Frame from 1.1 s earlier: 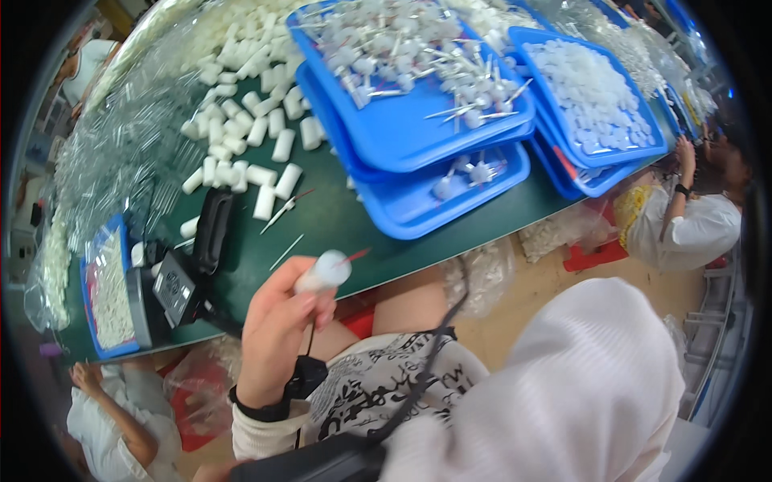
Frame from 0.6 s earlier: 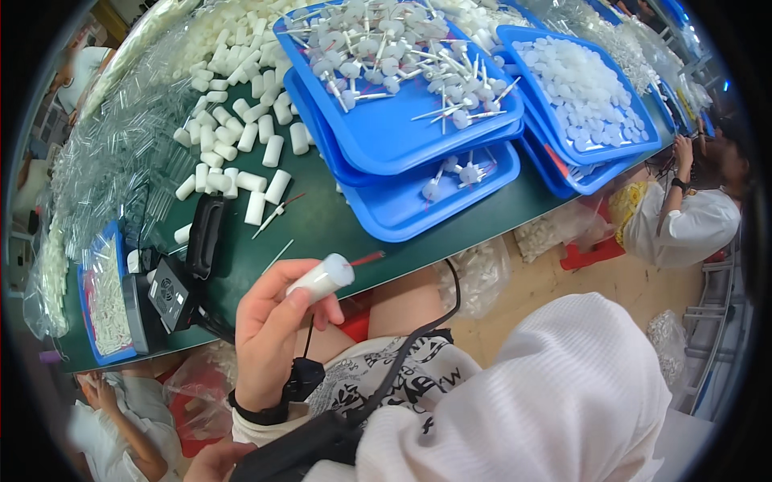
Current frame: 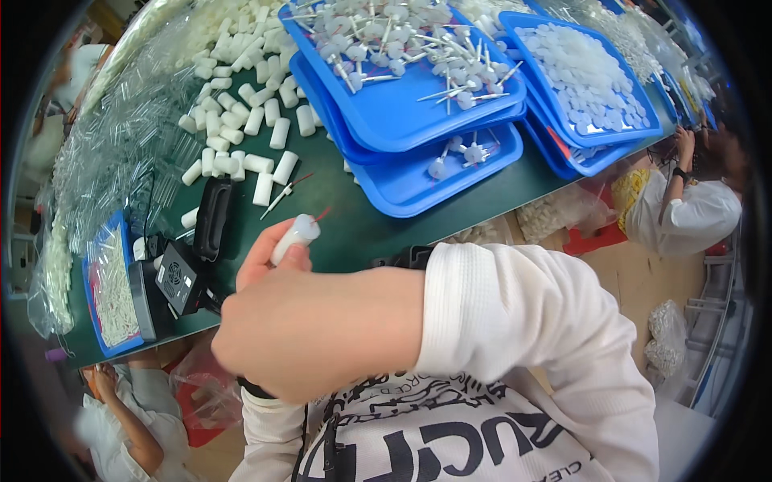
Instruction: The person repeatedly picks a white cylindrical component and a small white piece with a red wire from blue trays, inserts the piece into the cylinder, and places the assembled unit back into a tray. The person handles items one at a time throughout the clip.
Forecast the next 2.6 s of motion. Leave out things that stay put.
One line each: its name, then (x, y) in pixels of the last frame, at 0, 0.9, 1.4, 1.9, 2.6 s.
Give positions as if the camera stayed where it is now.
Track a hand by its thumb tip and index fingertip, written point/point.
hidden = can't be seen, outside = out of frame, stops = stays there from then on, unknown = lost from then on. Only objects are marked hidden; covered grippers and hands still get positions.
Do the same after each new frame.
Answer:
white cylinder with translucent cap and red wire: (296, 239) (357, 303) (343, 317) (351, 305) (371, 299)
left hand: (294, 237)/(296, 226) (360, 310)/(339, 268) (364, 330)/(353, 287) (369, 319)/(361, 278) (365, 316)/(352, 290)
right hand: (307, 368)/(278, 350) (380, 304)/(361, 278) (380, 321)/(369, 289) (386, 319)/(373, 278) (393, 308)/(387, 277)

